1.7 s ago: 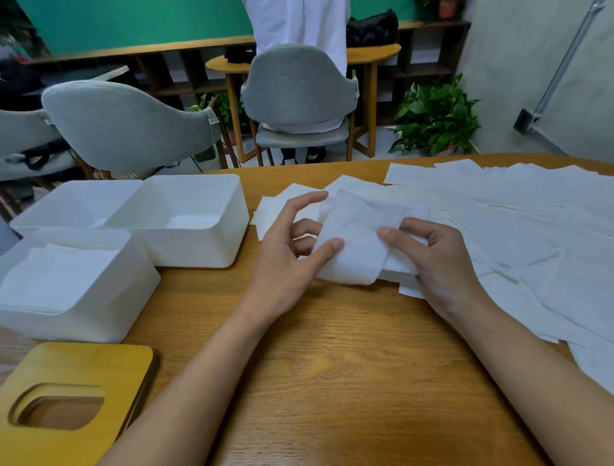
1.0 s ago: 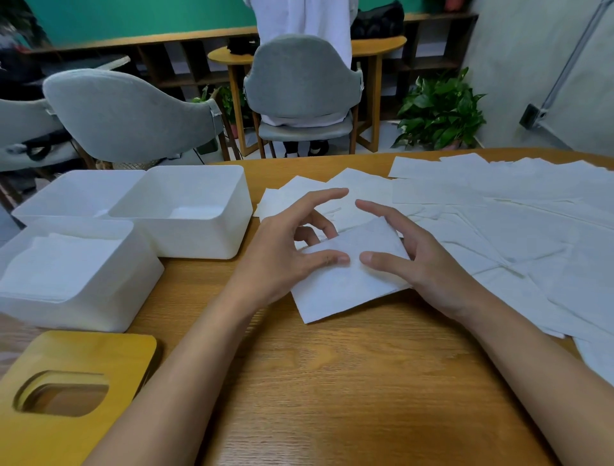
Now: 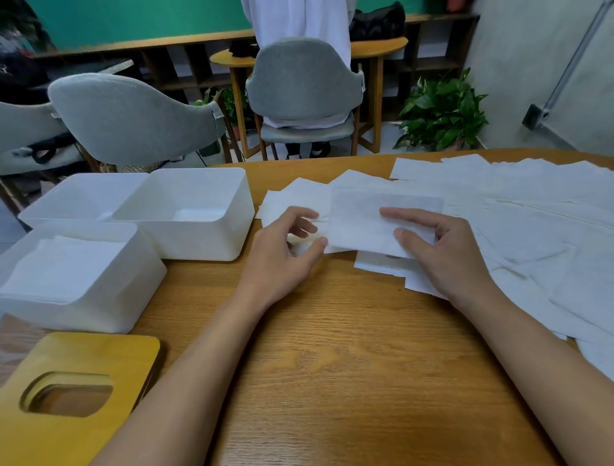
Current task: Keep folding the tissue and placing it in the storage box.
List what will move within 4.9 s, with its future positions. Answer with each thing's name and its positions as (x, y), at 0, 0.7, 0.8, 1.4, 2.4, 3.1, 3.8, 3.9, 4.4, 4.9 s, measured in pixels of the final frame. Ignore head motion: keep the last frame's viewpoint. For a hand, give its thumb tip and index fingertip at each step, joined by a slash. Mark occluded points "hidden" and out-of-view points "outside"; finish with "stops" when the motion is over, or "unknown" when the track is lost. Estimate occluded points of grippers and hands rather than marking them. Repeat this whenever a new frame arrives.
stack of white tissues: (384, 223) (394, 219) (393, 218) (357, 248) (357, 253) (341, 252) (119, 228) (84, 231) (94, 259) (101, 261)
left hand: (324, 240)/(318, 217) (320, 240)/(320, 239) (324, 239)/(322, 239) (318, 222)/(326, 222) (343, 233)/(329, 196) (329, 244)/(311, 203) (30, 245)/(28, 200) outside (25, 262)/(45, 235) (37, 263)/(57, 241)
right hand: (398, 231)/(382, 210) (411, 226)/(395, 204) (411, 225)/(393, 205) (364, 254)/(364, 233) (370, 249)/(382, 187) (358, 256)/(349, 230) (113, 261)/(118, 219) (66, 260)/(78, 220) (64, 278)/(87, 246) (57, 279)/(84, 245)

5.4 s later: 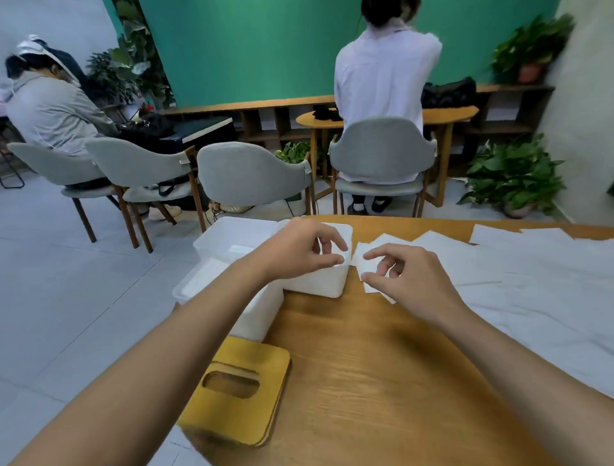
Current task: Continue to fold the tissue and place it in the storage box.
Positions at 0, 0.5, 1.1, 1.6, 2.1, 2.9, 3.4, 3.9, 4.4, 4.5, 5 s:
stack of white tissues: hidden (436, 269) (439, 280) (436, 278) (456, 292) (474, 274) (458, 272) (444, 299) (435, 314) (438, 313) (472, 283)
white tissue: hidden hidden hidden hidden hidden (413, 312) (428, 313) (429, 304) hidden hidden hidden
left hand: (343, 258)/(345, 250) (433, 290)/(418, 251) (433, 290)/(419, 267) (423, 300)/(424, 271) (417, 276)/(418, 273) (416, 292)/(416, 292) (430, 287)/(431, 287) (429, 286)/(428, 261) (438, 292)/(431, 264) (437, 287)/(429, 266) (412, 297)/(412, 269)
right hand: (363, 275)/(362, 259) (455, 288)/(453, 273) (461, 302)/(458, 280) (460, 290)/(452, 285) (472, 295)/(480, 266) (481, 291)/(474, 269) (453, 308)/(458, 269) (462, 299)/(455, 291) (448, 307)/(457, 261) (452, 306)/(462, 266) (485, 288)/(473, 279)

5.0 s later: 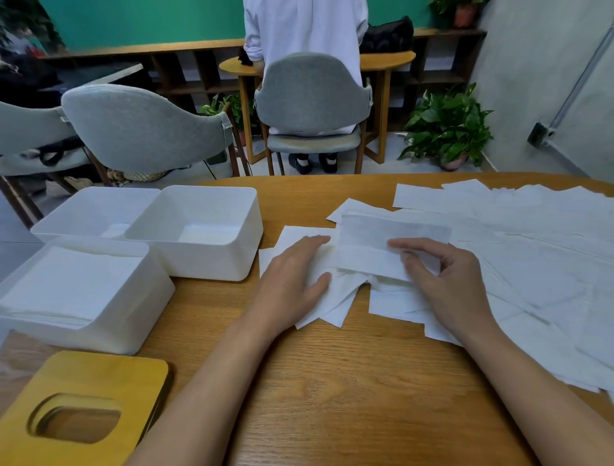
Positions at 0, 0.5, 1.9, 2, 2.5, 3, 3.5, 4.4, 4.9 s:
stack of white tissues: (391, 248) (398, 244) (373, 236) (374, 264) (356, 284) (361, 274) (397, 241) (375, 258) (359, 277)
white tissue: (321, 279) (321, 283) (346, 281) (353, 285) hidden hidden hidden hidden hidden
white tissue: hidden hidden hidden hidden (320, 326) (320, 326) (331, 302) (350, 277) hidden
left hand: (327, 271)/(328, 236) (341, 274)/(328, 244) (345, 256)/(353, 254) (353, 262)/(356, 245) (357, 265)/(351, 239) (344, 255)/(340, 232) (347, 290)/(340, 254) (341, 253)/(342, 243) (351, 258)/(345, 237)
right hand: (405, 253)/(392, 244) (410, 251)/(396, 241) (369, 278)/(369, 254) (366, 274)/(367, 270) (359, 285)/(356, 273) (375, 269)/(397, 212) (412, 248)/(400, 234) (383, 270)/(380, 252) (369, 274)/(370, 253)

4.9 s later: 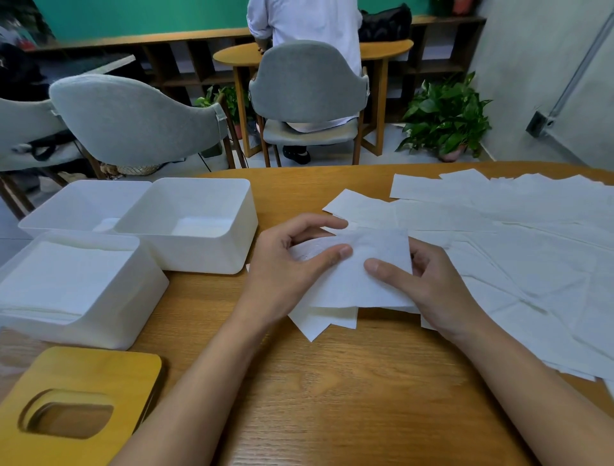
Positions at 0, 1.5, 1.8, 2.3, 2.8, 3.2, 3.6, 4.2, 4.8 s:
stack of white tissues: (355, 269) (395, 235) (393, 227) (378, 259) (357, 281) (356, 278) (357, 278) (364, 270) (365, 266)
white tissue: (343, 317) (345, 283) (341, 283) (349, 280) hidden hidden hidden hidden hidden
left hand: (347, 249)/(341, 228) (373, 287)/(350, 266) (346, 276)/(346, 276) (355, 267)/(358, 246) (350, 261)/(346, 232) (344, 250)/(337, 226) (345, 246)/(335, 222) (345, 236)/(334, 210) (344, 239)/(344, 227)
right hand: (365, 266)/(366, 245) (411, 239)/(397, 226) (403, 245)/(397, 218) (367, 270)/(365, 267) (376, 251)/(358, 244) (385, 239)/(362, 243) (382, 241)/(370, 215) (382, 250)/(388, 203) (376, 259)/(366, 240)

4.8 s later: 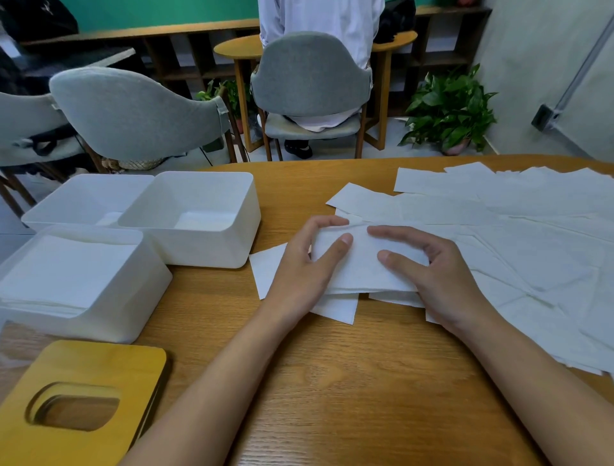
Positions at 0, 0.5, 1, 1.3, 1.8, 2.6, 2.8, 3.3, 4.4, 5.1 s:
stack of white tissues: (369, 259) (379, 253) (393, 235) (392, 227) (380, 257) (364, 268) (372, 250) (390, 238) (364, 262) (374, 253)
white tissue: (312, 288) (312, 288) (326, 285) (326, 278) (360, 276) hidden hidden hidden hidden hidden
white tissue: hidden hidden hidden hidden (330, 314) (330, 314) (330, 314) (337, 293) (359, 261) hidden
left hand: (349, 232)/(349, 220) (338, 245)/(333, 210) (325, 265)/(325, 265) (332, 261)/(331, 262) (352, 250)/(352, 228) (362, 251)/(347, 213) (352, 240)/(336, 212) (365, 293)/(345, 266) (354, 255)/(348, 217) (344, 238)/(337, 211)
right hand: (380, 253)/(371, 234) (389, 248)/(383, 231) (409, 238)/(400, 214) (401, 241)/(394, 212) (377, 253)/(376, 250) (367, 259)/(384, 193) (390, 240)/(424, 183) (401, 243)/(390, 217) (370, 260)/(378, 207) (383, 248)/(403, 189)

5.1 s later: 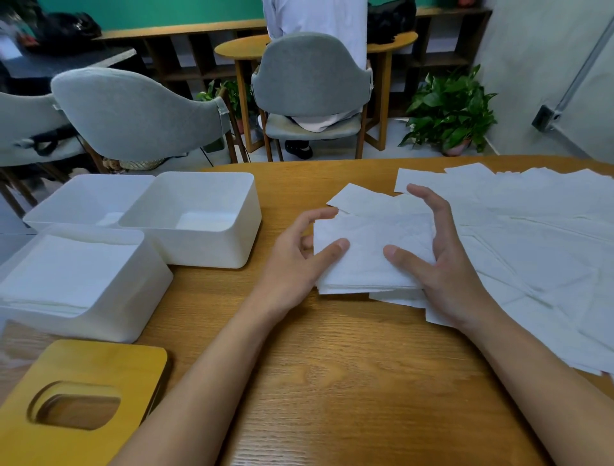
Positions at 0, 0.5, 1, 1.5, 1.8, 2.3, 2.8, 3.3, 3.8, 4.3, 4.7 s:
stack of white tissues: (374, 254) (402, 223) (398, 228) (399, 230) (386, 246) (374, 249) (377, 249) (392, 228) (407, 219) (403, 223) (395, 227)
white tissue: (398, 299) (398, 299) (412, 283) (414, 275) (373, 261) hidden hidden hidden hidden hidden hidden
white tissue: hidden hidden hidden hidden hidden hidden hidden (368, 268) (359, 254) (339, 249) (323, 254)
left hand: (344, 239)/(337, 212) (362, 268)/(356, 251) (376, 278)/(377, 279) (359, 249)/(363, 246) (331, 224)/(334, 225) (344, 239)/(337, 225) (345, 233)/(319, 202) (339, 236)/(320, 205) (345, 265)/(343, 248) (313, 244)/(323, 246) (293, 233)/(303, 238)
right hand: (384, 248)/(403, 190) (419, 229)/(411, 210) (405, 237)/(394, 222) (407, 226)/(393, 221) (380, 276)/(370, 253) (394, 246)/(387, 236) (394, 237)/(400, 192) (409, 236)/(398, 219) (425, 229)/(417, 210) (418, 234)/(408, 212) (399, 237)/(390, 220)

